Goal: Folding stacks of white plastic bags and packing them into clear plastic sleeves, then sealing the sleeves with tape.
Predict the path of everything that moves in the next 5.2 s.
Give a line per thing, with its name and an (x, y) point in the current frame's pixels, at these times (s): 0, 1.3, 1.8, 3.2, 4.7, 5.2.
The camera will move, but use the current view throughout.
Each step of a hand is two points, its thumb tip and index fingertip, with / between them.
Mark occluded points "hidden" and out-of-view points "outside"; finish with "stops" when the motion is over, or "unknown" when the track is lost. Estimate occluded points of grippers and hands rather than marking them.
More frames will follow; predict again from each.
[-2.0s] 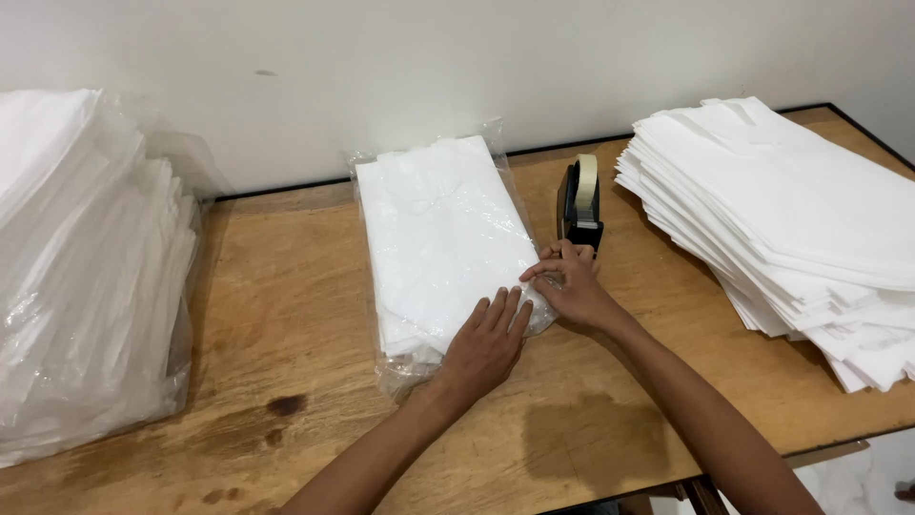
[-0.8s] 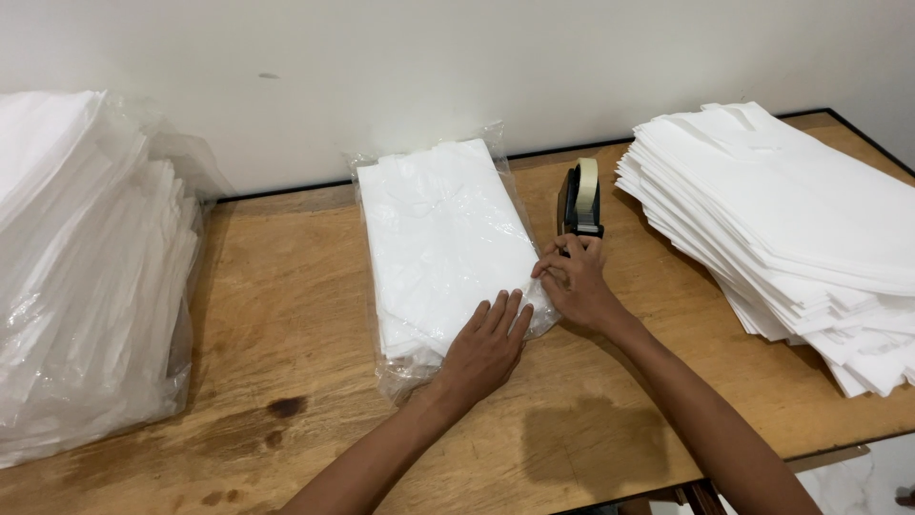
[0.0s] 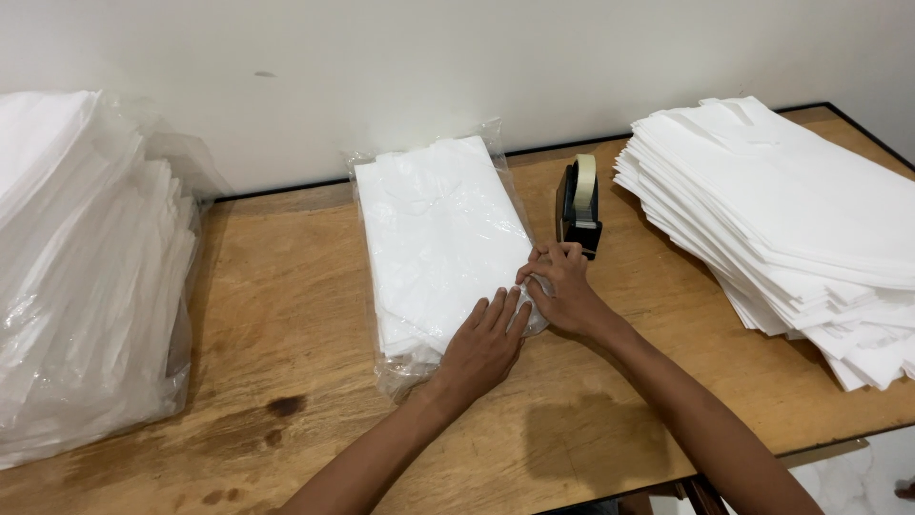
left hand: (522, 339)/(529, 305) (522, 340)/(529, 307) (484, 361)/(470, 307) (421, 338)/(420, 351) (411, 324)/(397, 320) (408, 324)/(395, 323)
right hand: (531, 281)/(523, 288) (531, 274)/(519, 265) (509, 291)/(504, 292) (448, 334)/(455, 331) (442, 332)/(453, 330) (440, 334)/(452, 331)

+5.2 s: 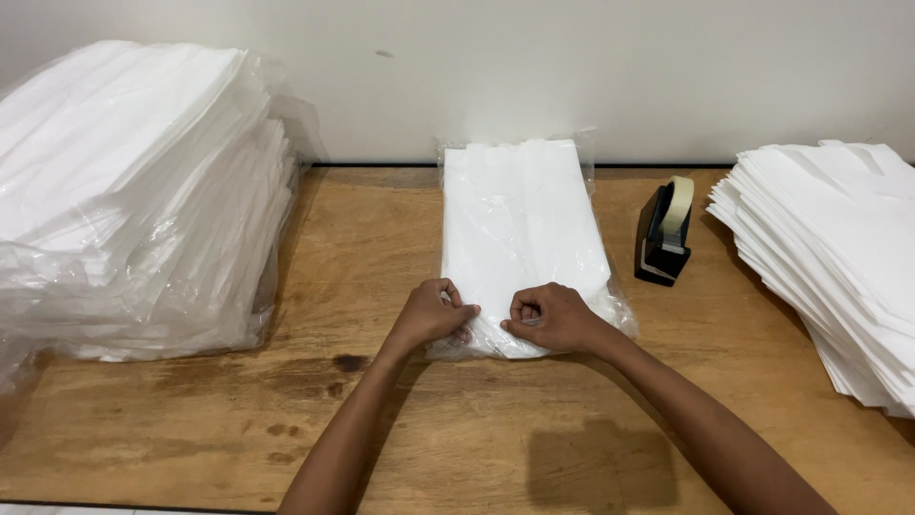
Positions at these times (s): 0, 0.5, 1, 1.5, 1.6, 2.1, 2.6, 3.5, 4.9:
left hand: (476, 312)/(463, 309) (473, 313)/(441, 305) (469, 302)/(440, 308) (502, 315)/(504, 295) (523, 326)/(525, 300) (620, 306)/(617, 270) (647, 264)/(640, 235) (658, 251)/(659, 238) (655, 255)/(656, 242)
right hand: (507, 328)/(518, 328) (510, 327)/(529, 304) (511, 326)/(536, 319) (568, 287)/(567, 286) (601, 277)/(598, 273) (689, 240)/(698, 238) (700, 229)/(684, 239) (675, 235)/(672, 242) (679, 236)/(672, 246)

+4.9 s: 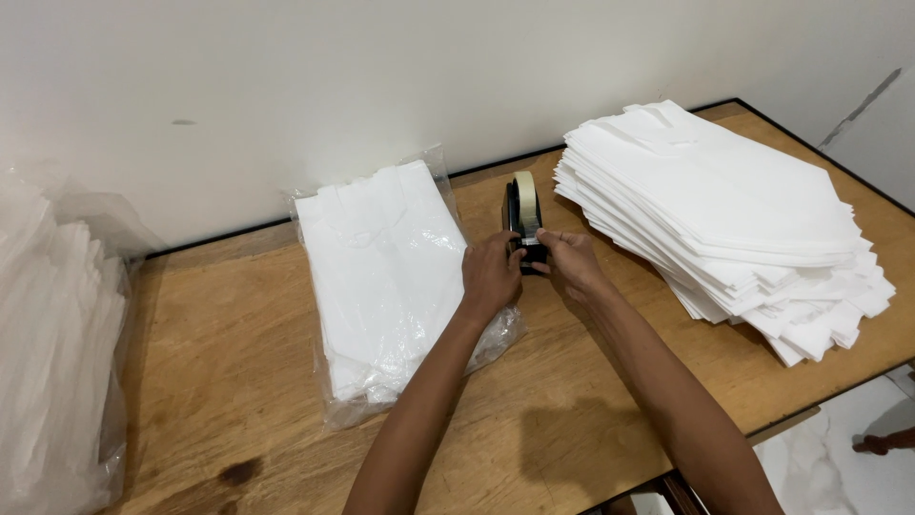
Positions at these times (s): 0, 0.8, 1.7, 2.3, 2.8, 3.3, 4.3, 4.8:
right hand: (532, 229)/(531, 237) (531, 235)/(532, 245) (536, 242)/(538, 253) (533, 242)/(539, 257) (535, 237)/(539, 252) (533, 242)/(544, 257) (534, 247)/(542, 259) (537, 248)/(540, 261)

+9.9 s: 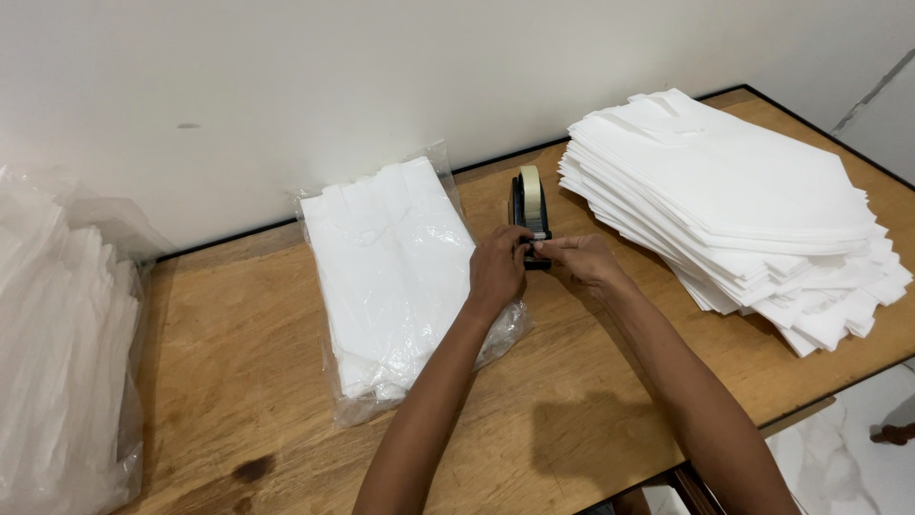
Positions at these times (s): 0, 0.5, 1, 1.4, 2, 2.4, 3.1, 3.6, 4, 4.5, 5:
small piece of clear tape: hidden hidden hidden hidden hidden (533, 260) (555, 227) (555, 228) (553, 229) (557, 221) (458, 311)
left hand: (521, 247)/(534, 238) (520, 246)/(531, 237) (520, 246)/(531, 237) (521, 246)/(532, 238) (521, 246)/(532, 238) (522, 246)/(532, 239) (525, 254)/(543, 237) (517, 254)/(529, 236) (523, 262)/(538, 239) (494, 230)/(506, 196) (382, 365)/(375, 332)
right hand: (536, 244)/(544, 245) (535, 247)/(543, 245) (532, 249)/(541, 246) (534, 248)/(543, 244) (534, 248)/(541, 243) (538, 260)/(541, 253) (557, 216)/(558, 219) (557, 218)/(558, 220) (555, 222)/(555, 222) (557, 212)/(559, 213) (462, 320)/(457, 299)

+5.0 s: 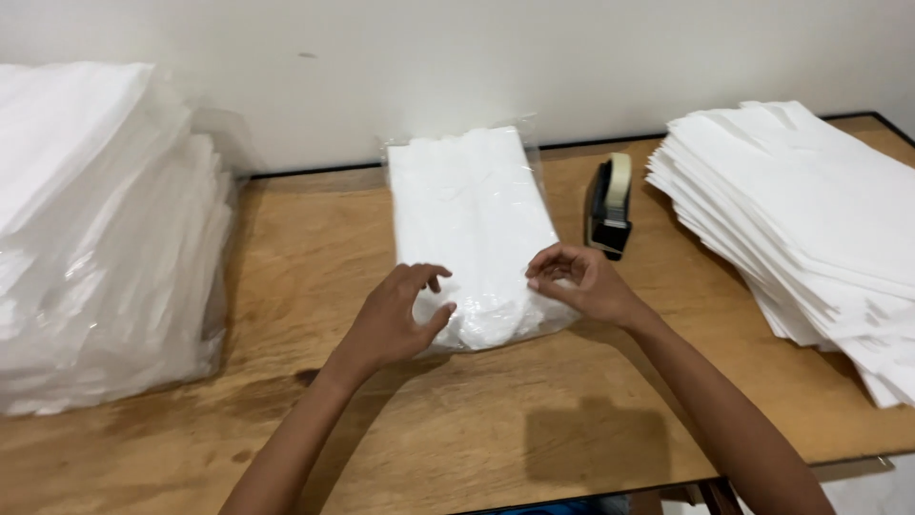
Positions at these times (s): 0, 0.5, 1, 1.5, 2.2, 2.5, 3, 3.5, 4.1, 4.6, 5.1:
small piece of clear tape: (528, 278) (487, 304) (487, 304) (487, 302) (433, 310) (431, 310) (430, 311) (431, 311) (435, 309) stops
left hand: (450, 310)/(447, 279) (424, 332)/(428, 324) (420, 328)/(426, 313) (422, 319)/(418, 302) (421, 319)/(425, 313) (420, 323)/(428, 316) (429, 319)/(425, 318) (430, 320)/(426, 323) (429, 319)/(426, 320) (430, 321)/(436, 319) (431, 322)/(437, 318)
right hand: (531, 287)/(529, 266) (491, 314)/(485, 298) (491, 311)/(486, 297) (489, 310)/(485, 295) (443, 313)/(441, 312) (438, 313)/(440, 311) (438, 314)/(441, 313) (439, 314)/(441, 309) (442, 313)/(458, 301) (441, 309)/(456, 298) (446, 304)/(455, 293)

